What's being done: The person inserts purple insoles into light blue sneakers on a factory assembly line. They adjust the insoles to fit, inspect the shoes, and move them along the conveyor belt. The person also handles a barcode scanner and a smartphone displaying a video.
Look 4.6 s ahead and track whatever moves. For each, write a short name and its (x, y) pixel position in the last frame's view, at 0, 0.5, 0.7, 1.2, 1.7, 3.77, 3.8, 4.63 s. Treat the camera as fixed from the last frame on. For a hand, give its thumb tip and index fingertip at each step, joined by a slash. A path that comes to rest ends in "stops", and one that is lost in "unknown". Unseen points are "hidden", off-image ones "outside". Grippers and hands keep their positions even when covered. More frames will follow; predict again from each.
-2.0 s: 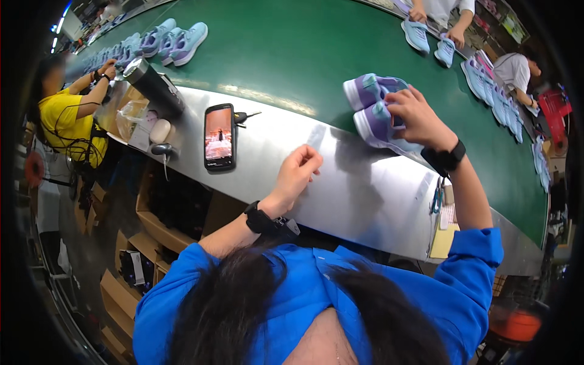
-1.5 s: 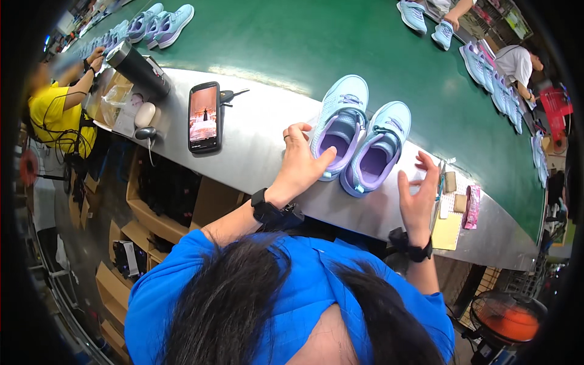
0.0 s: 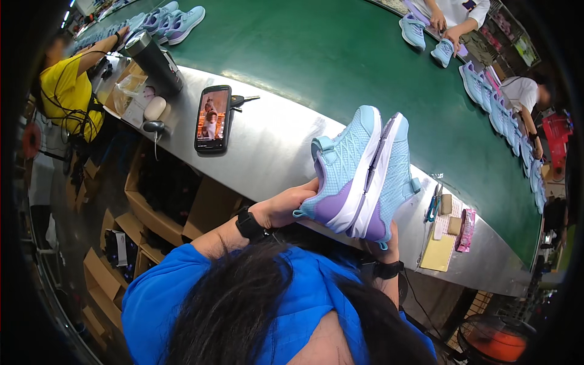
light blue and purple sneaker (left foot): (343, 169) (344, 165) (342, 154) (326, 137) (319, 154) (343, 150) (342, 150) (347, 158)
light blue and purple sneaker (right foot): (387, 181) (391, 181) (393, 177) (402, 169) (386, 177) (385, 170) (383, 170) (392, 177)
left hand: (326, 197)/(337, 175) (318, 202)/(334, 175) (314, 195)/(327, 162) (291, 176)/(298, 128) (293, 173)/(290, 139) (318, 166)/(334, 155) (319, 168)/(333, 156) (320, 210)/(317, 161)
right hand: (379, 215)/(370, 202) (379, 215)/(375, 200) (383, 217)/(384, 197) (402, 217)/(425, 187) (404, 213)/(417, 195) (400, 203)/(381, 197) (399, 203)/(381, 195) (368, 225)/(391, 201)

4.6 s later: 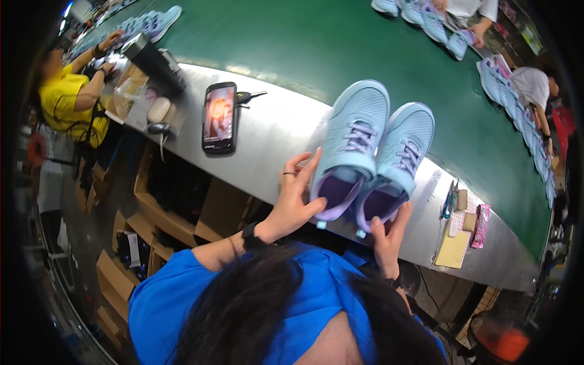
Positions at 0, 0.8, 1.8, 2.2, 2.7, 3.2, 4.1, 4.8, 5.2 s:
light blue and purple sneaker (left foot): (351, 149) (340, 138) (273, 5) (236, 16) stops
light blue and purple sneaker (right foot): (398, 166) (385, 156) (306, 22) (265, 24) stops
light blue and purple sneaker (left foot): (412, 11) (412, 11) (412, 11) (412, 11) (412, 11) (412, 11) (412, 11) (428, 7) (469, 20)
light blue and purple sneaker (right foot): (385, 5) (385, 5) (385, 5) (385, 5) (385, 5) (385, 5) (385, 5) (420, 50) (443, 76)
left hand: (322, 203)/(317, 153) (313, 194)/(307, 145) (288, 50)/(277, 14) (386, 94)/(388, 93) (379, 76)/(386, 84) (370, 74)/(378, 82) (404, 99)/(404, 103) (403, 89)/(405, 97) (388, 182)/(387, 187)
right hand: (373, 217)/(397, 191) (363, 211)/(390, 182) (379, 201)/(384, 183) (383, 189)/(383, 174) (390, 139)/(388, 126) (429, 100)/(432, 84) (388, 20)/(403, 21) (415, 97)/(418, 73) (440, 116)/(443, 94)

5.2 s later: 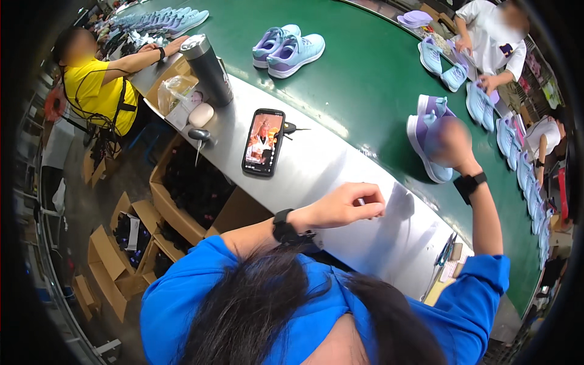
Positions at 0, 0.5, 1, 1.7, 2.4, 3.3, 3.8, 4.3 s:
light blue and purple sneaker (left foot): (443, 117) (382, 212) (384, 218) (389, 221) (380, 221) (383, 209) (373, 212) (381, 201)
light blue and purple sneaker (right foot): (427, 141) (403, 238) (406, 244) (406, 244) (405, 242) (420, 234) (410, 233) (423, 230)
left hand: (381, 208)/(380, 212) (375, 234)/(381, 224) (367, 219)/(378, 216) (381, 224)/(389, 220) (355, 217)/(363, 207) (357, 220)/(360, 177) (349, 214)/(357, 198) (354, 212)/(360, 173)
right hand: (435, 160)/(441, 141) (401, 264)/(392, 252) (404, 250)/(411, 238) (401, 250)/(413, 242) (404, 254)/(400, 243) (418, 260)/(427, 237) (414, 254)/(407, 238) (420, 253)/(440, 229)

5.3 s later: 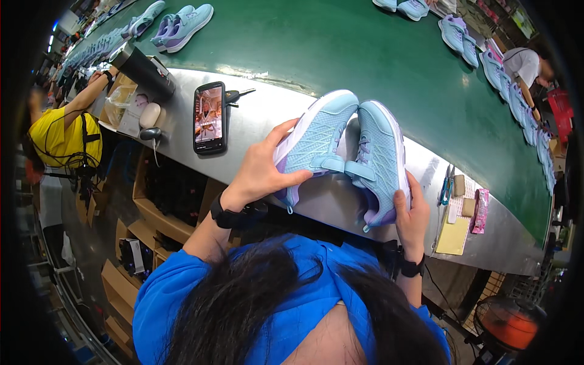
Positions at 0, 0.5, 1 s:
light blue and purple sneaker (left foot): (316, 141) (334, 138) (335, 128)
light blue and purple sneaker (right foot): (381, 162) (379, 149) (373, 148)
left hand: (309, 175)/(296, 119) (304, 132)/(328, 130) (312, 143)/(307, 117)
right hand: (395, 190)/(409, 170) (405, 178)/(385, 172) (415, 179)/(405, 168)

